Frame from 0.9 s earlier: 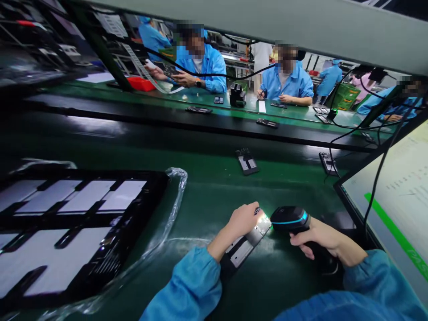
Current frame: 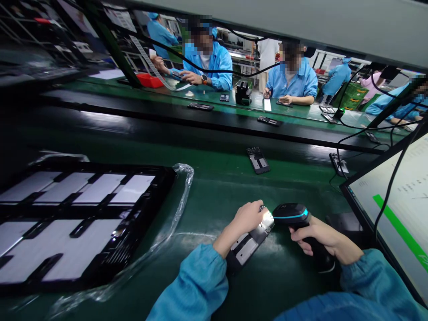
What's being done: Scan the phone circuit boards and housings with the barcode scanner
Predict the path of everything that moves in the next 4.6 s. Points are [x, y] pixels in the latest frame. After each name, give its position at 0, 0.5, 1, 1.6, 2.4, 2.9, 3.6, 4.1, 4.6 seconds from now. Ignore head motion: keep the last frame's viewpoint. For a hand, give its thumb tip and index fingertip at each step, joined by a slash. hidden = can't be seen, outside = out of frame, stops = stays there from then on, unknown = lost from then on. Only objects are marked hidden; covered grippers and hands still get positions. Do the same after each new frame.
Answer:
black handheld barcode scanner: [295, 218] [294, 218] [291, 217] [288, 217] [271, 157] [271, 175] [269, 218] [268, 217] [269, 221]
phone housing with circuit board: [249, 243] [248, 244] [247, 244] [248, 245] [247, 227] [246, 220] [250, 231] [249, 234] [246, 232]
right hand: [293, 240]/[294, 234] [292, 239]/[292, 233] [289, 237]/[290, 233] [287, 236]/[288, 232] [266, 165]/[276, 158] unknown

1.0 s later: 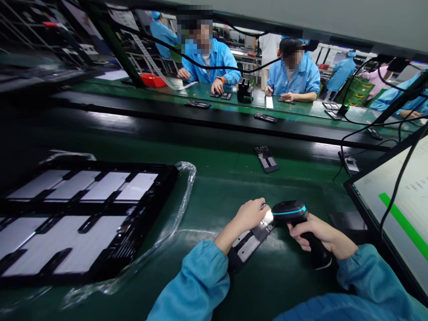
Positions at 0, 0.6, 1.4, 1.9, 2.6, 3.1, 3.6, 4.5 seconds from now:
black handheld barcode scanner: [294, 215] [290, 214] [273, 154] [273, 173] [271, 216] [270, 215] [271, 219] [240, 210]
phone housing with circuit board: [249, 242] [250, 242] [249, 225] [249, 217] [253, 228] [251, 231] [249, 230] [231, 241]
phone housing with circuit board: [266, 159] [266, 159] hidden hidden hidden hidden hidden [300, 235]
right hand: [291, 235]/[292, 231] [289, 234]/[290, 230] [269, 162]/[279, 155] unknown

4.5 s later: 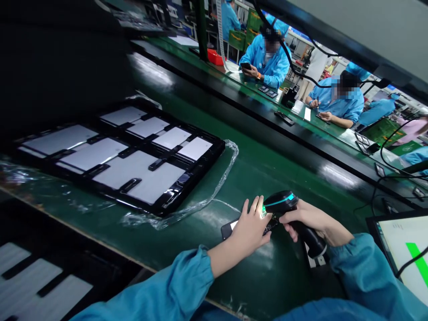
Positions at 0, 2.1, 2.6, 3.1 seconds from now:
black handheld barcode scanner: [284, 205] hidden [290, 217] [291, 214]
phone housing with circuit board: [247, 228] [260, 230] [260, 230] [261, 235]
left hand: [271, 232]/[272, 213] [278, 177]/[276, 174] [270, 179]/[270, 175] [260, 214]/[260, 218]

